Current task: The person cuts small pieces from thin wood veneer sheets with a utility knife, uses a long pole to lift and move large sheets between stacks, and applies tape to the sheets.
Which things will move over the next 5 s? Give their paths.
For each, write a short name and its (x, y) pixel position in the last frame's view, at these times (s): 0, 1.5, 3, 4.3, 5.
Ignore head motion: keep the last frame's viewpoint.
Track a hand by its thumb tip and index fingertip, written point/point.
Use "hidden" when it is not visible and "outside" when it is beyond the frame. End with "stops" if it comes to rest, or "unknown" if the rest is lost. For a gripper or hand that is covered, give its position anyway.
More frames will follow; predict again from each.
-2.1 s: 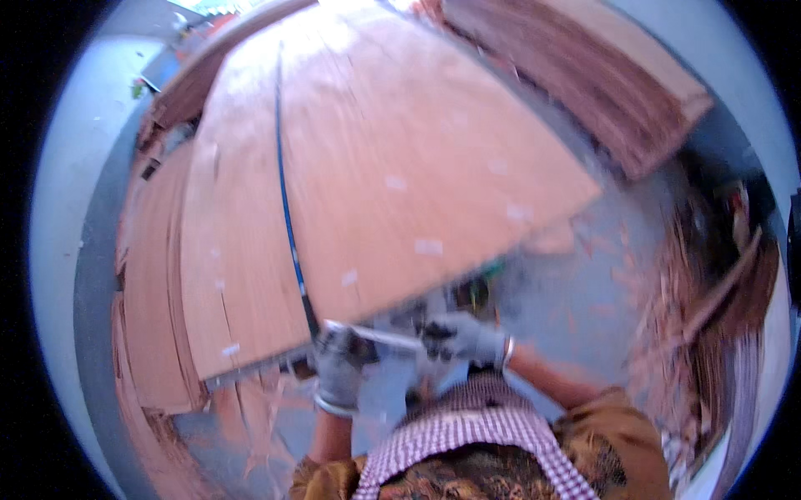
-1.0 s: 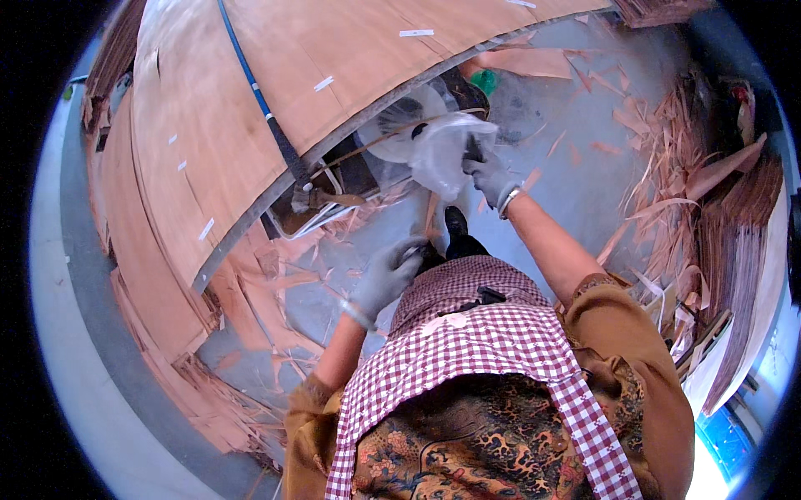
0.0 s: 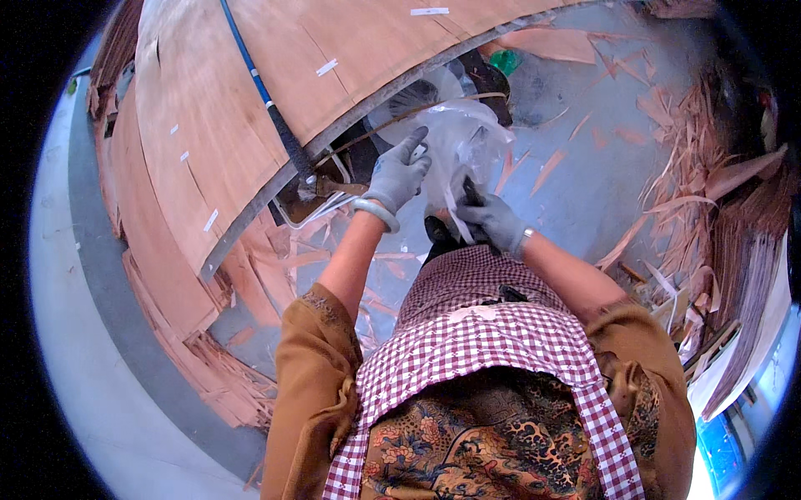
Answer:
black utility knife: (472, 194) (354, 193) (215, 344) (111, 186) (126, 123)
white tape strips: hidden (330, 199) (219, 360) (109, 191) (120, 122)
translucent plastic bag: (463, 147) (411, 169) hidden hidden hidden
left hand: (428, 160)/(426, 135) (307, 200)/(305, 197) (216, 365)/(217, 362) (106, 194)/(110, 192) (117, 113)/(123, 102)
right hand: (458, 212)/(455, 204) (353, 207)/(344, 201) (219, 354)/(221, 350) (108, 192)/(112, 186) (121, 129)/(125, 128)

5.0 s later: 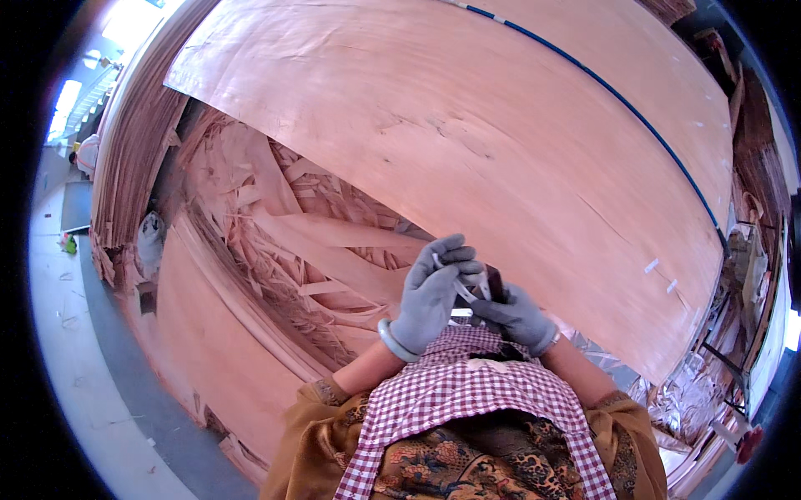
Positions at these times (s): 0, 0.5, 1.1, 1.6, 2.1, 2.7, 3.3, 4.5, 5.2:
black utility knife: (496, 286) (559, 289) (598, 250) (602, 247) (579, 194) (555, 180) (532, 164) (231, 139) (343, 7)
white tape strips: (461, 286) (533, 277) (573, 249) (575, 262) (554, 205) (533, 205) (511, 188) (218, 151) (329, 47)
left hand: (451, 268)/(458, 239) (515, 226)/(520, 186) (502, 198)/(515, 165) (561, 227)/(581, 208) (521, 197)/(535, 179) (513, 186)/(526, 156) (517, 180)/(531, 163) (203, 151)/(204, 150) (261, 60)/(268, 45)
right hand: (476, 302)/(469, 299) (545, 282)/(537, 284) (587, 235)/(585, 231) (587, 242)/(585, 245) (559, 181)/(556, 187) (540, 182)/(541, 188) (511, 173)/(511, 180) (224, 149)/(232, 145) (333, 8)/(338, 11)

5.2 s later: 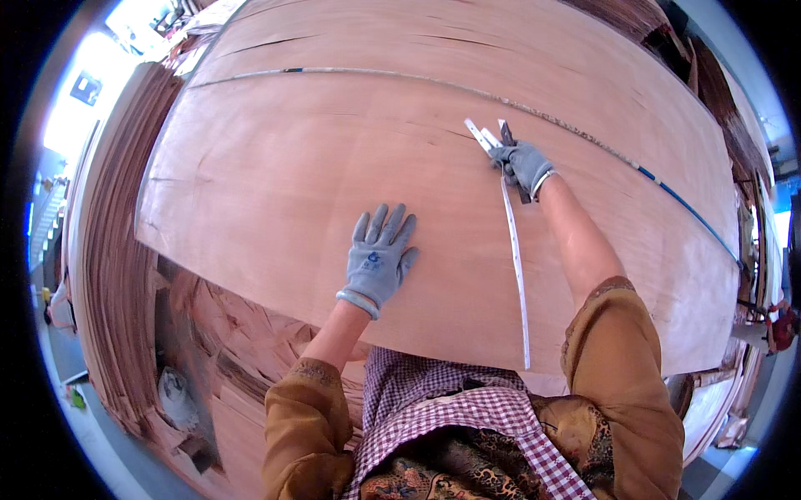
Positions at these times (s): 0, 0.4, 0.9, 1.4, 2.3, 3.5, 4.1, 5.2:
black utility knife: (511, 150) (510, 153) (510, 155) (467, 175) (587, 179) (423, 118) stops
white tape strips: (509, 219) (507, 211) (514, 220) (461, 173) (573, 242) (435, 176) stops
left hand: (411, 249)/(411, 218) (455, 156)/(463, 133) (468, 157)/(477, 134) (460, 168)/(478, 145) (567, 195)/(576, 184) (394, 138)/(398, 118) (396, 137)/(401, 118) (372, 138)/(373, 108)
right hand: (493, 147)/(493, 150) (492, 158)/(493, 163) (494, 169)/(500, 171) (473, 180)/(476, 183) (574, 182)/(573, 188) (410, 134)/(415, 135) (410, 129)/(419, 132) (411, 129)/(417, 129)

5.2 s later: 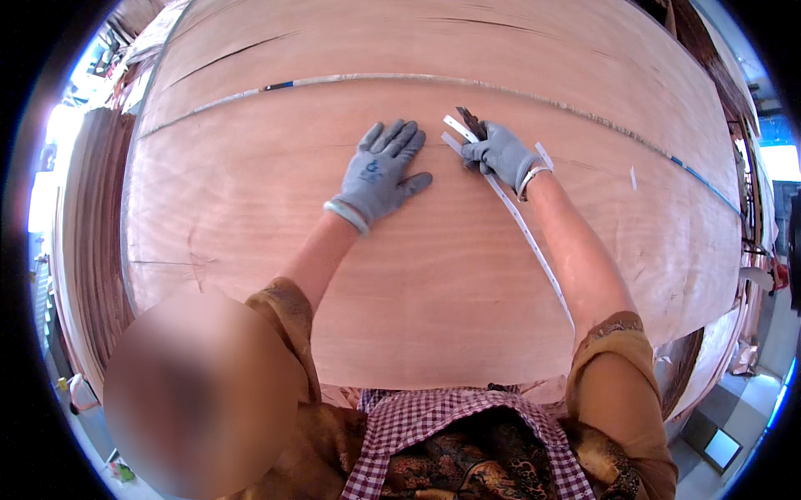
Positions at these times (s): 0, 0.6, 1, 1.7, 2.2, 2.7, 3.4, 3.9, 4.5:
black utility knife: (474, 127) (480, 142) (454, 205) (349, 338) (264, 279) (287, 259) (291, 289) (206, 291) (207, 221)
white tape strips: (509, 206) (521, 219) (498, 281) (402, 360) (302, 312) (280, 260) (288, 300) (208, 304) (249, 287)
large wood veneer sheet: (419, 150) (419, 150) (419, 150) (419, 150) (419, 150) (419, 150) (419, 150) (192, 196) (253, 153)
left hand: (420, 168)/(412, 126) (452, 180)/(461, 152) (428, 222)/(441, 228) (317, 348)/(319, 347) (229, 399)/(230, 389) (161, 356)/(161, 348) (143, 239)/(147, 242) (138, 226)/(137, 225) (193, 239)/(196, 218)
right hand: (463, 149)/(467, 145) (476, 163)/(490, 161) (454, 223)/(443, 224) (352, 353)/(353, 349) (267, 294)/(270, 291) (282, 268)/(287, 267) (281, 289)/(291, 285) (198, 290)/(210, 283) (196, 221)/(217, 233)

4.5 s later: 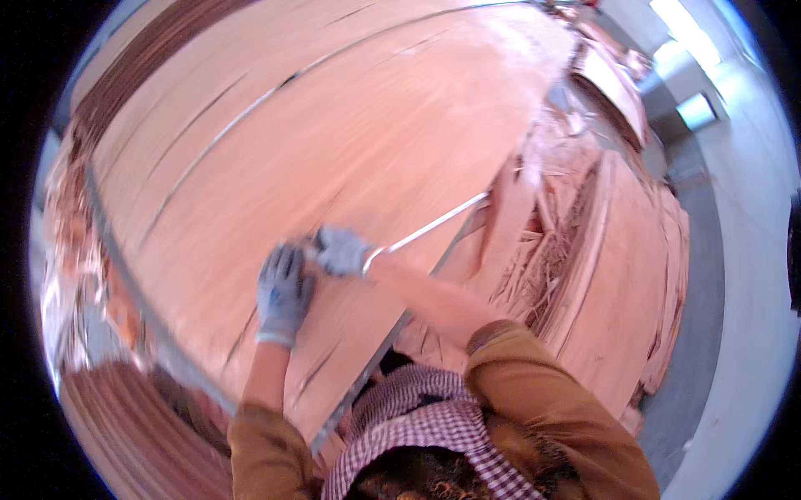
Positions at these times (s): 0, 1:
black utility knife: (315, 242) (398, 335)
white tape strips: (403, 240) (377, 337)
left hand: (313, 273)/(304, 247) (307, 404)/(277, 377)
right hand: (307, 247)/(328, 253) (396, 342)/(395, 331)

